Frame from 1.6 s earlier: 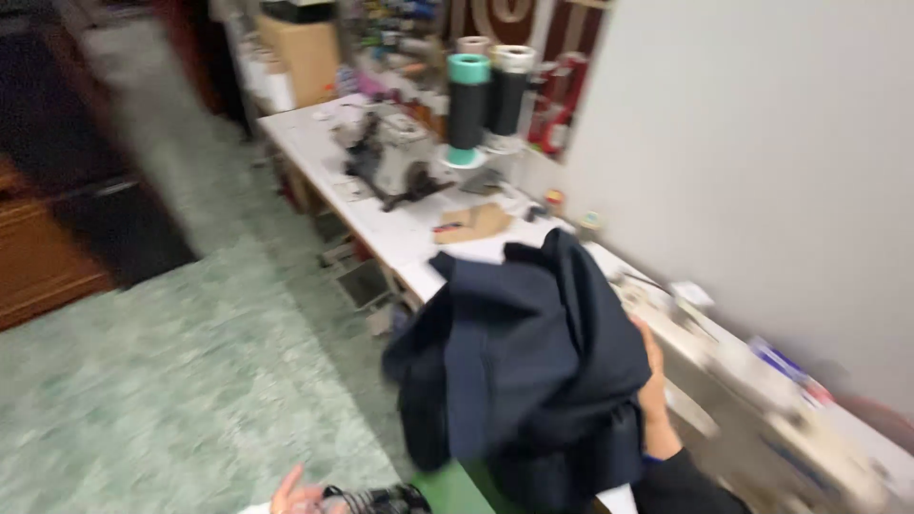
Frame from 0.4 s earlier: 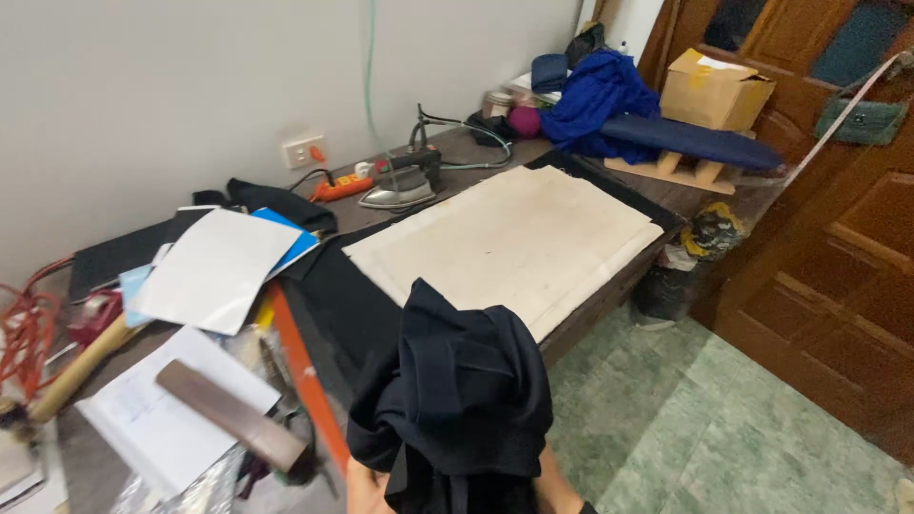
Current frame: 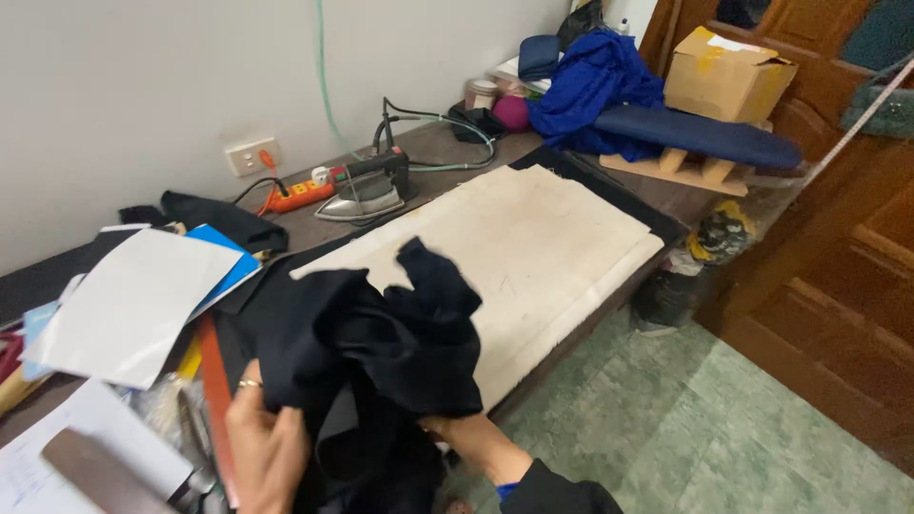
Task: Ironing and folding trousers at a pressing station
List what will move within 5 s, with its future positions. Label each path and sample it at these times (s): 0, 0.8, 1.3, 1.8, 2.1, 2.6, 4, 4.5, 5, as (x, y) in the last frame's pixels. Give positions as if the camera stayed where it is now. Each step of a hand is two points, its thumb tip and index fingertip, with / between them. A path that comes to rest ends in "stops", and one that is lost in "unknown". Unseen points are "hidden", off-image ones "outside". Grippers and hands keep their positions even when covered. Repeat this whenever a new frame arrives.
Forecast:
dark navy trousers: (371, 371) (475, 276) (464, 267) (464, 267) (464, 267) (464, 267) (446, 293) (413, 360) (355, 393)
small gray fabric scrap: hidden (356, 260) (356, 260) (334, 252) (177, 341) (59, 432) hidden hidden hidden
left hand: (294, 397)/(298, 361) (422, 292)/(420, 281) (350, 293)/(347, 298) (331, 276)/(323, 285) (171, 374)/(164, 376) (35, 462)/outside (473, 365)/(462, 363) (398, 451)/(398, 450) (279, 481)/(278, 468)
right hand: (405, 423)/(405, 399) (579, 267)/(572, 275) (530, 215)/(522, 224) (522, 219)/(515, 228) (508, 223)/(502, 231) (502, 221)/(497, 228) (515, 239)/(499, 264) (405, 266)/(399, 272) (382, 291)/(378, 294)

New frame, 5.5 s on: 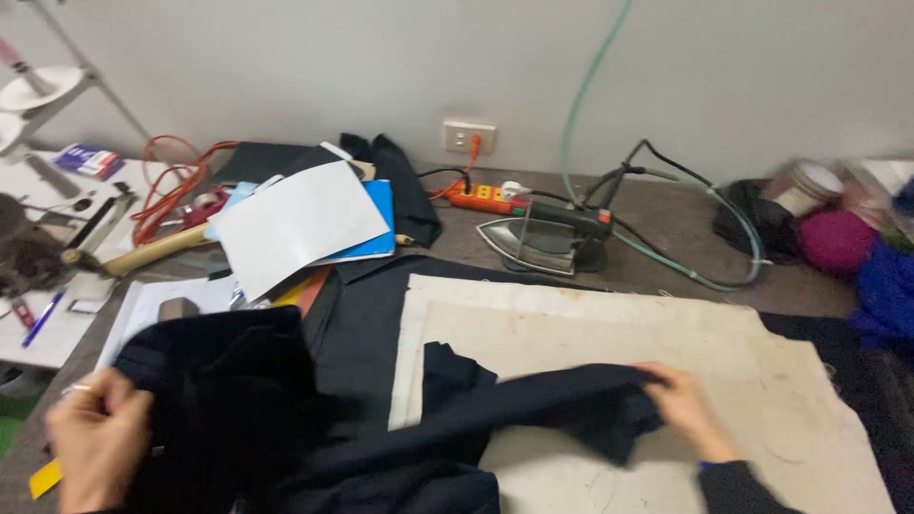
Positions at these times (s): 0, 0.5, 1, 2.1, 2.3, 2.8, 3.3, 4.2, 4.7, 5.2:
dark navy trousers: (321, 428) (439, 384) (479, 390) (473, 467) (480, 475) (471, 443) (461, 404) (467, 437) stops
left hand: (142, 397)/(121, 412) (205, 303)/(197, 277) (412, 398)/(397, 335) (246, 381)/(237, 384) (420, 388)/(415, 388) (478, 347)/(468, 354) (362, 267)/(367, 271) (279, 389)/(281, 384) (400, 469)/(407, 452) (395, 472)/(401, 455)
right hand: (649, 390)/(634, 371) (896, 455)/(901, 439) (816, 474)/(820, 473) outside (767, 481)/(764, 454) outside (819, 495)/(839, 482) (877, 496)/(862, 502) (818, 487)/(810, 475) (670, 451)/(674, 452)

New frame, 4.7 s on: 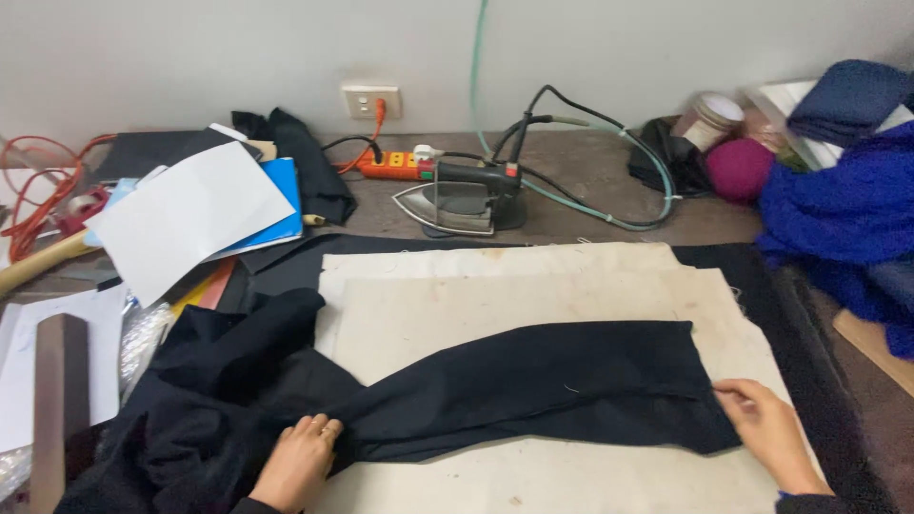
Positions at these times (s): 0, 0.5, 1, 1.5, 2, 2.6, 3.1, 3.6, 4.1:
dark navy trousers: (400, 411) (403, 412) (405, 412) (402, 410) (403, 407) (412, 408) (385, 421) (331, 386) (344, 384)
left hand: (331, 455)/(337, 437) (329, 458)/(334, 440) (329, 457)/(332, 437) (320, 449)/(330, 434) (324, 448)/(331, 425) (325, 448)/(329, 428) (310, 453)/(308, 447) (100, 364)/(112, 347) (234, 386)/(230, 365)
right hand: (719, 399)/(713, 389) (587, 390)/(591, 390) (699, 372)/(699, 365) (598, 388)/(601, 385) (751, 364)/(748, 358) (656, 407)/(644, 375) (720, 353)/(711, 345) (665, 311)/(653, 303) (731, 300)/(722, 291)

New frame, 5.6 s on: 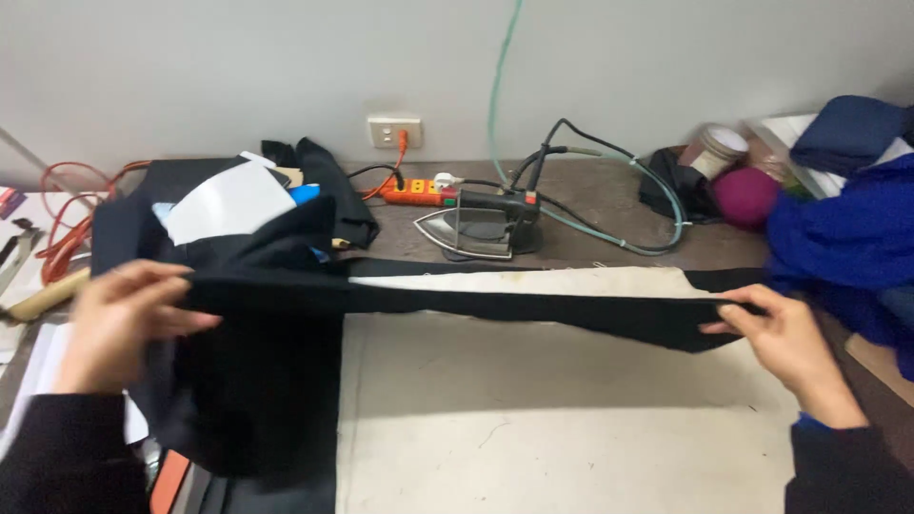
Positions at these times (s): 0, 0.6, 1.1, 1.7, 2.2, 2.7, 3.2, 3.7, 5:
dark navy trousers: (343, 307) (467, 262) (452, 334) (447, 332) (443, 321) (444, 336) (446, 333) (445, 321) (451, 340)
left hand: (182, 284)/(184, 273) (308, 322)/(311, 321) (385, 413)/(380, 391) (365, 379)/(332, 347) (295, 359)/(308, 339) (364, 420)/(370, 394) (394, 395)/(388, 389) (393, 370)/(386, 373) (378, 423)/(383, 408)
right hand: (720, 309)/(715, 303) (797, 328)/(783, 316) (750, 418)/(738, 404) (749, 416)/(739, 404) (748, 417)/(739, 405) (748, 420)/(738, 406) (751, 414)/(738, 404) (750, 413)/(737, 402) (762, 420)/(748, 404)

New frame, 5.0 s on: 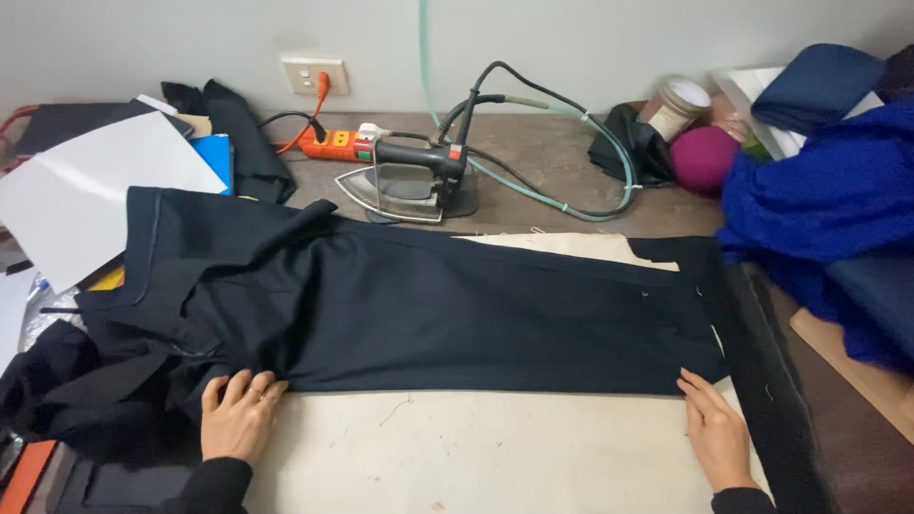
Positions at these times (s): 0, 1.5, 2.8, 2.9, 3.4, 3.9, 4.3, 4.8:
dark navy trousers: (378, 311) (351, 325) stops
steam iron: (401, 183) (401, 183) (388, 198) (384, 195) (543, 339) (629, 416) (628, 414) (466, 413)
left hand: (277, 400)/(285, 384) (322, 424)/(320, 395) (319, 425)/(324, 412) (312, 427)/(322, 412) (318, 445)/(317, 409) (315, 438)/(319, 406) (302, 436)/(310, 405) (290, 439)/(295, 408)
right hand: (688, 400)/(676, 383) (651, 402)/(668, 369) (361, 175)/(387, 185) (360, 180)/(392, 184) (524, 318)/(544, 321) (608, 405)/(632, 416) (605, 413)/(655, 423) (423, 420)/(475, 413)

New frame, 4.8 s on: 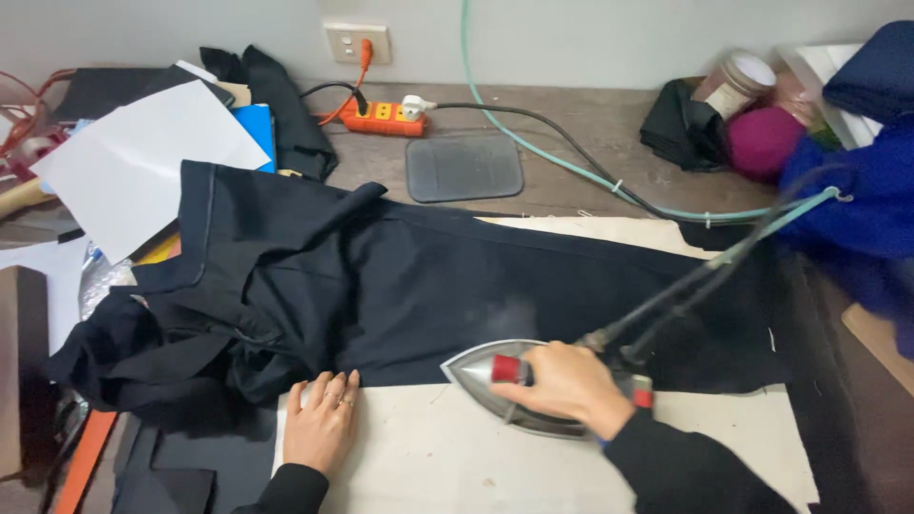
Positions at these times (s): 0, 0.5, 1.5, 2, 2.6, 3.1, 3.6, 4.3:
steam iron: (528, 385) (423, 389) (706, 403) (608, 397) (416, 393) (626, 388) (667, 403) (488, 192)
left hand: (351, 403)/(355, 374) (326, 396)/(333, 379) (311, 403)/(317, 381) (321, 400)/(324, 379) (323, 403)/(328, 377) (316, 398)/(318, 375) (321, 398)/(322, 381) (350, 409)/(341, 388)
right hand: (490, 390)/(539, 386) (372, 397)/(422, 377) (682, 402)/(744, 402) (579, 395)/(629, 393) (363, 402)/(417, 390) (595, 390)/(634, 388) (641, 410)/(690, 408) (466, 162)/(502, 172)

